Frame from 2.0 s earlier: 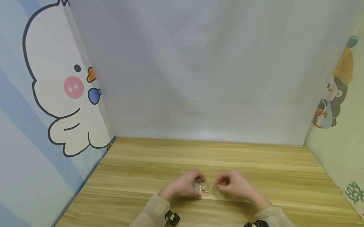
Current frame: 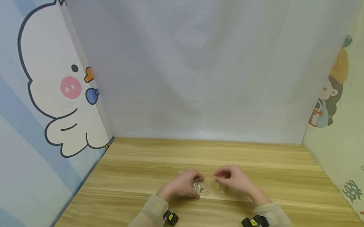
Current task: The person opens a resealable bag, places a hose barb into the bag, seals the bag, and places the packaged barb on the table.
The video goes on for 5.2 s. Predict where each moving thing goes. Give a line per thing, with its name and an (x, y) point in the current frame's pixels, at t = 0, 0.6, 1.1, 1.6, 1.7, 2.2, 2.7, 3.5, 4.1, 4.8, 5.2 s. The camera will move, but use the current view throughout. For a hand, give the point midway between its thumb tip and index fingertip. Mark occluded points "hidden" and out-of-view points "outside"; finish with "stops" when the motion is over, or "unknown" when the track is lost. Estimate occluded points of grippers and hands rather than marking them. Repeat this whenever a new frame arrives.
small metal hose barb: (235, 173) (235, 173) (235, 173) (234, 173) (234, 173) (235, 174) (236, 176) (236, 176) (235, 176) (227, 176) (216, 182)
right hand: (211, 174) (229, 169) (230, 170) (228, 171) (229, 171) (231, 172) (231, 174) (231, 174) (230, 174) (222, 174) (213, 179)

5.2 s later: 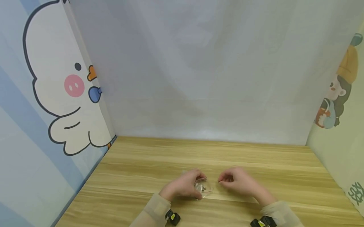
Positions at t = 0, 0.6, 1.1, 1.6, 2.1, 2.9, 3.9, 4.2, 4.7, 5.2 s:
small metal hose barb: (218, 182) (207, 184) hidden hidden hidden hidden hidden hidden hidden hidden
right hand: (215, 179) (205, 181) (206, 181) (207, 180) (217, 174) (230, 179) (230, 182) stops

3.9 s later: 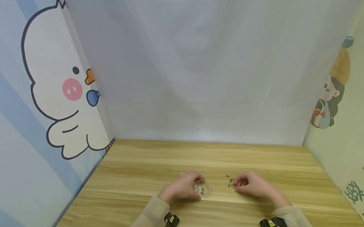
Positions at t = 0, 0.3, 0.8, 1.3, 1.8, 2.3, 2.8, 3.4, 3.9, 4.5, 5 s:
small metal hose barb: (234, 187) (234, 186) (234, 186) (234, 187) (234, 187) (233, 186) (232, 185) (225, 185) (218, 185) (207, 185) (206, 185)
right hand: (229, 183) (229, 183) (229, 184) (229, 184) (229, 183) (229, 183) (227, 182) (221, 182) (215, 182) (205, 182) (205, 183)

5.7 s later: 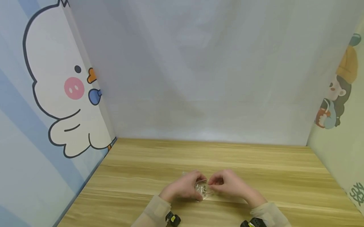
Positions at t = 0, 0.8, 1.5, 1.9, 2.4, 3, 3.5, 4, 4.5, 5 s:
right hand: (207, 182) (216, 180) (229, 176) stops

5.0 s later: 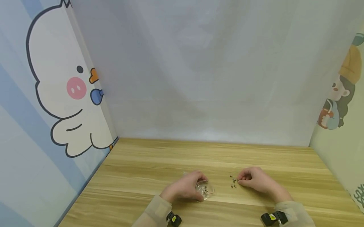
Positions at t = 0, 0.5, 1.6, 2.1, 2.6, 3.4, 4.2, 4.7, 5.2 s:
small metal hose barb: (238, 180) (238, 181) (223, 179) (208, 183) (205, 186) hidden hidden hidden hidden
right hand: (232, 178) (232, 178) (218, 176) (206, 182) (203, 184) (205, 182) (225, 176) (231, 175) (231, 179)

